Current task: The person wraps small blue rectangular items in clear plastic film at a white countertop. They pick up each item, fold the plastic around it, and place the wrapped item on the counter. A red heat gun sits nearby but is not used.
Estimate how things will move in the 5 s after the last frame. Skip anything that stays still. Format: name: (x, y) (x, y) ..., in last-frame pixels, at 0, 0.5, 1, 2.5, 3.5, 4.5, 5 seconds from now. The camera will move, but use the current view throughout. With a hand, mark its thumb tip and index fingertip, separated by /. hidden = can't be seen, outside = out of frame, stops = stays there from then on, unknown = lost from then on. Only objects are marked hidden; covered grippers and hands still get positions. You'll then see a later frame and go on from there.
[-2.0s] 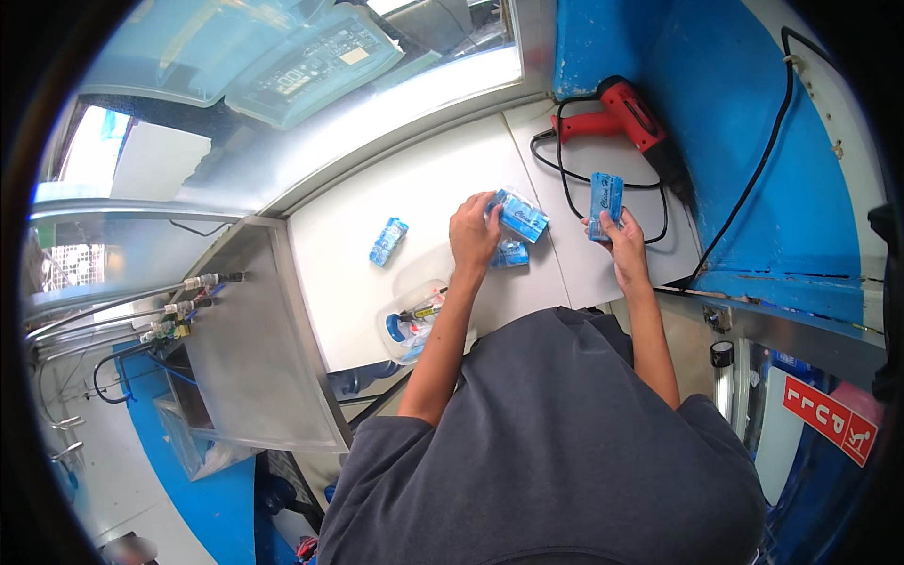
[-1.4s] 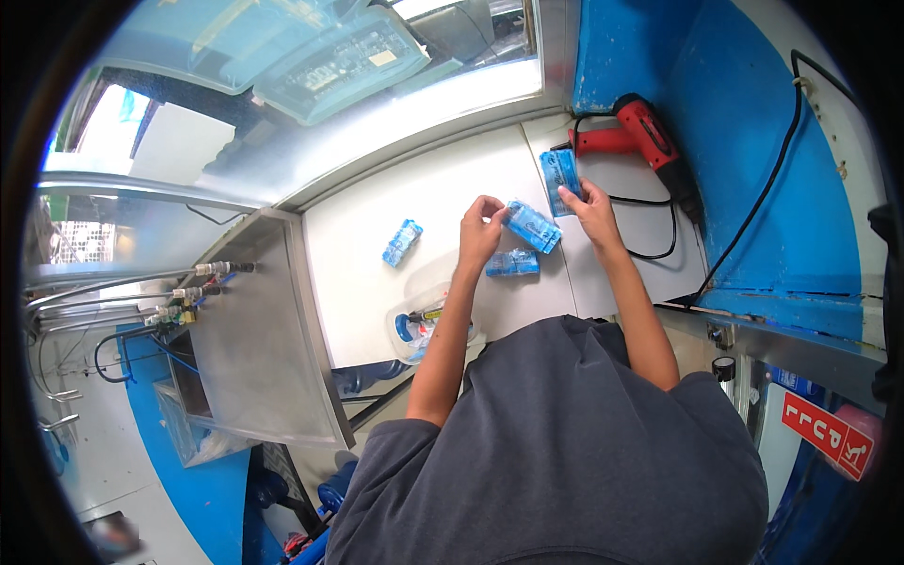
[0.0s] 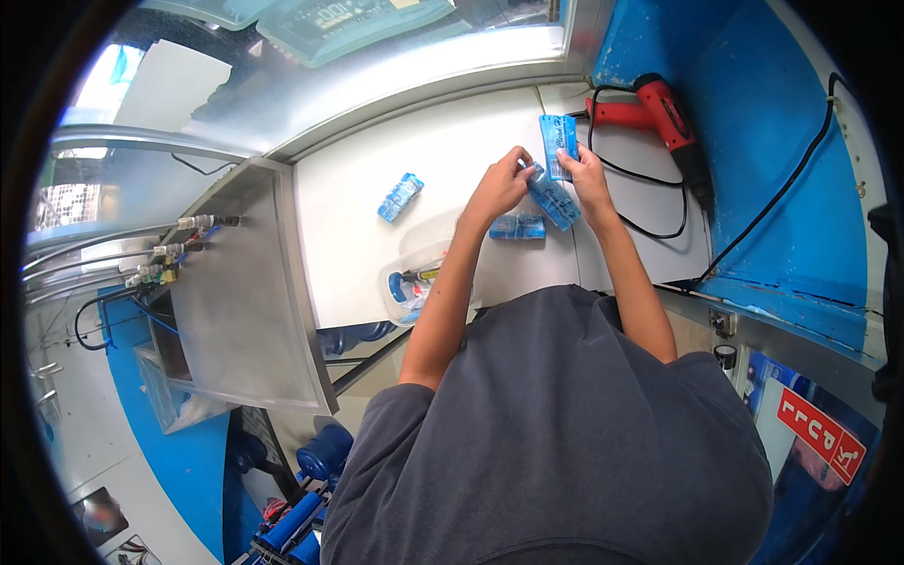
stack of blue printed plastic sleeves: (559, 145) (560, 139) (550, 148) (514, 156) (518, 158) (512, 160) (511, 162)
pile of blue printed plastic sleeves: (554, 199) (563, 211) stops
left hand: (531, 170)/(527, 170) (552, 201)/(547, 177) (523, 231)/(538, 175) (530, 212)/(531, 187) (513, 184)/(519, 186) (519, 186)/(520, 193) (520, 186)/(517, 194)
right hand: (556, 149)/(550, 146) (558, 143)/(553, 141) (548, 152)/(543, 148) (512, 169)/(513, 168) (524, 158)/(523, 171) (523, 158)/(522, 146) (520, 164)/(518, 155)

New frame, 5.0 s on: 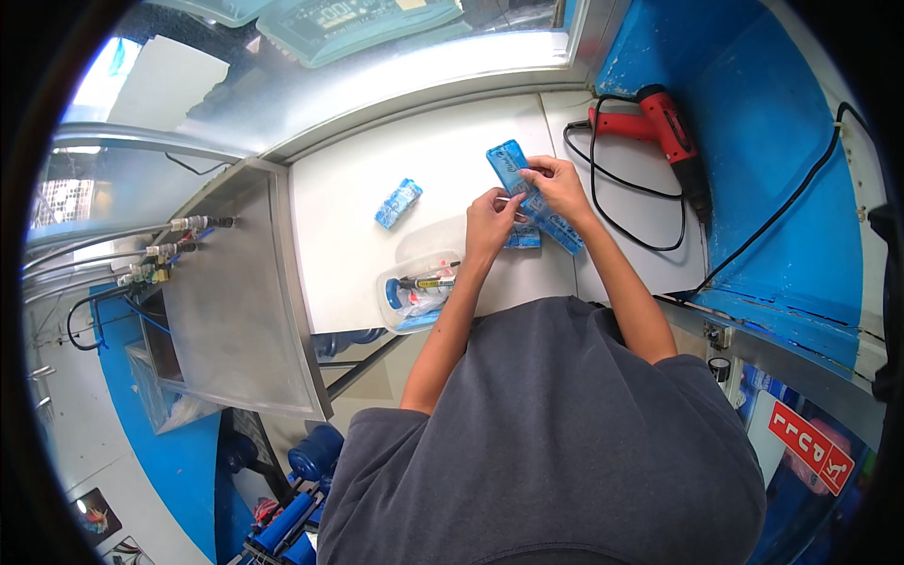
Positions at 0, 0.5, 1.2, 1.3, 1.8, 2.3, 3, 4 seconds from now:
stack of blue printed plastic sleeves: (511, 169) (527, 155) (514, 165) (517, 168) (518, 173) (522, 178) (528, 184) (540, 177)
left hand: (519, 194)/(516, 202) (527, 207)/(518, 200) (524, 212)/(530, 205) (523, 211)/(529, 206) (528, 215)/(523, 200) (526, 211)/(523, 207) (521, 205)/(508, 181) (573, 259)/(527, 186)
right hand: (520, 172)/(518, 163) (529, 162)/(529, 161) (520, 168)/(525, 171) (521, 172)/(526, 175) (528, 180)/(537, 181) (533, 184)/(541, 178) (536, 189)/(537, 181) (545, 184)/(555, 184)

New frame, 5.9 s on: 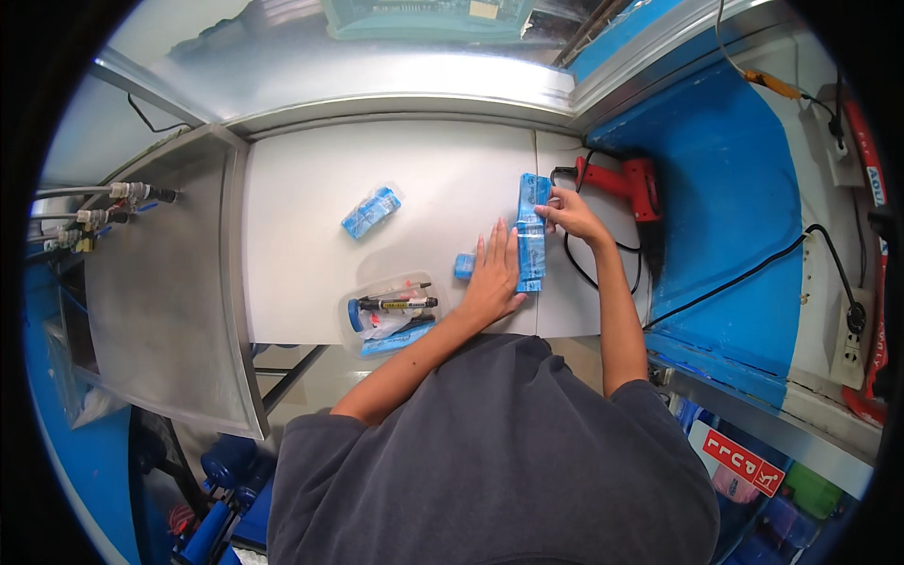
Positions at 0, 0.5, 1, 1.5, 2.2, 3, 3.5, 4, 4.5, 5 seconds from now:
stack of blue printed plastic sleeves: (534, 202) (535, 197) (534, 200) (537, 194) (565, 272) (539, 319) (530, 311) (518, 306) (514, 331) (520, 313)
left hand: (526, 294)/(513, 230) (528, 261)/(503, 222) (527, 245)/(513, 228) (525, 246)/(511, 232) (524, 301)/(536, 223) (514, 293)/(528, 222) (515, 275)/(534, 236) (507, 279)/(535, 246) (509, 274)/(527, 247) (511, 257)/(520, 247)
right hand: (533, 209)/(536, 206) (536, 205)/(537, 203) (535, 208)/(534, 203) (538, 198)/(538, 195) (566, 276)/(560, 260) (543, 324)/(537, 305) (536, 317)/(528, 293) (525, 313)/(518, 282) (523, 335)/(506, 298) (527, 324)/(533, 284)

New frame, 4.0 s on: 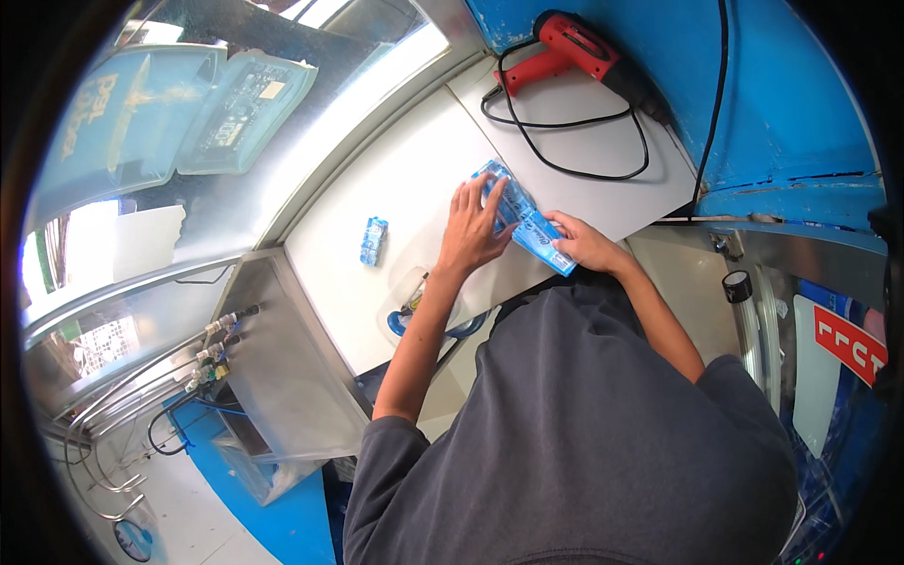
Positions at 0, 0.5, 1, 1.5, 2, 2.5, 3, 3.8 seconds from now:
stack of blue printed plastic sleeves: (544, 243) (546, 270) (544, 249) (541, 220) (534, 221) (569, 239) (539, 232) (571, 249)
left hand: (515, 224)/(511, 181) (513, 219)/(507, 185) (505, 203)/(505, 189) (510, 193)/(504, 188) (505, 198)/(497, 195) (500, 202)/(506, 198) (499, 210)/(500, 200) (495, 212)/(504, 202)
right hand: (552, 247)/(533, 220) (555, 271)/(524, 243) (557, 257)/(540, 214) (553, 224)/(529, 204) (546, 221)/(521, 206) (578, 239)/(550, 225) (546, 230)/(523, 216) (582, 249)/(555, 237)

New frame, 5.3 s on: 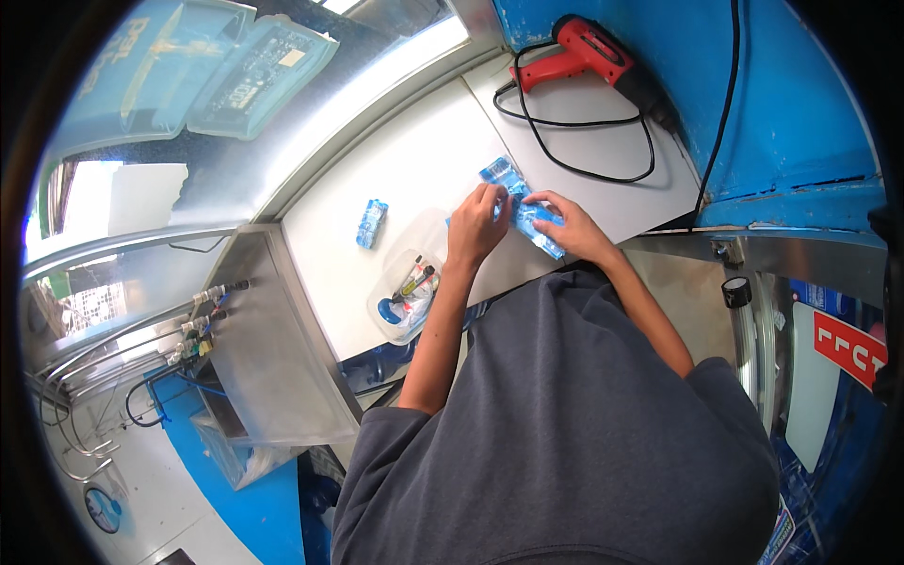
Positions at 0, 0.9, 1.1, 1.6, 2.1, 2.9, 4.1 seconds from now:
stack of blue printed plastic sleeves: (541, 229) (548, 223) (546, 226) (550, 227) (545, 212) (536, 204) (530, 208)
left hand: (509, 202)/(503, 195) (517, 216)/(509, 210) (518, 222)/(513, 217) (515, 221)/(512, 216) (520, 227)/(530, 173) (526, 222)/(530, 185) (522, 226)/(530, 186)
right hand: (533, 222)/(527, 201) (542, 218)/(556, 192) (536, 212)/(556, 182) (554, 230)/(562, 215) (555, 217)/(557, 208) (552, 222)/(562, 180) (556, 212)/(558, 235)

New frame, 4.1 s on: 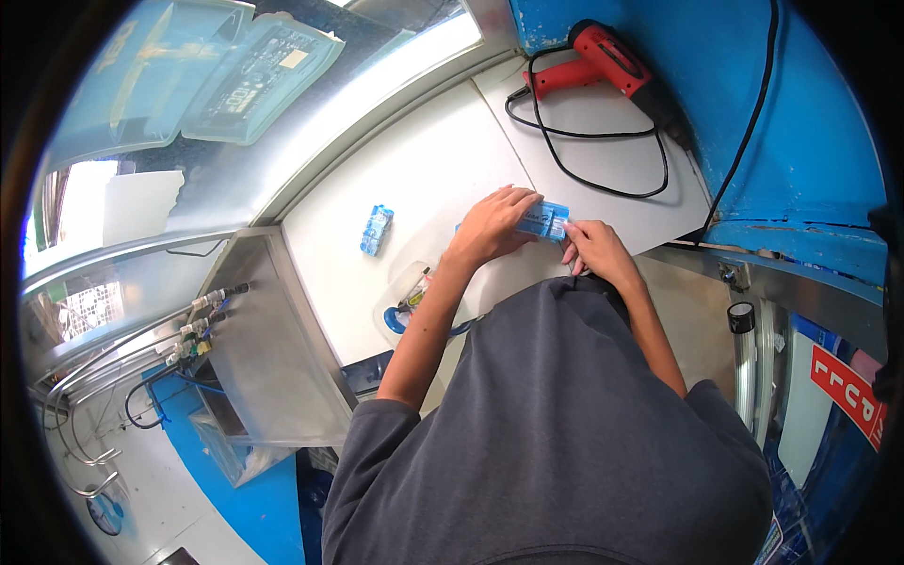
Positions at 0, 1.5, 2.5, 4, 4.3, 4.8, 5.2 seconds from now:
stack of blue printed plastic sleeves: (540, 219) (410, 196) (378, 298) (432, 256) (434, 254) (472, 272) (493, 288)
small bundle of blue plastic sleeves: hidden (473, 238) (428, 303) (465, 273) (490, 262) (473, 250) (473, 250)
left hand: (531, 237)/(541, 197) (433, 197)/(413, 181) (400, 290)/(366, 259) (371, 250)/(402, 213) (433, 240)/(403, 206) (496, 287)/(469, 206) (513, 321)/(511, 242)
right hand: (565, 223)/(566, 246) (496, 251)/(490, 219) (455, 295)/(442, 286) (492, 243)/(475, 257) (519, 234)/(507, 240) (510, 217)/(483, 195) (484, 254)/(468, 252)

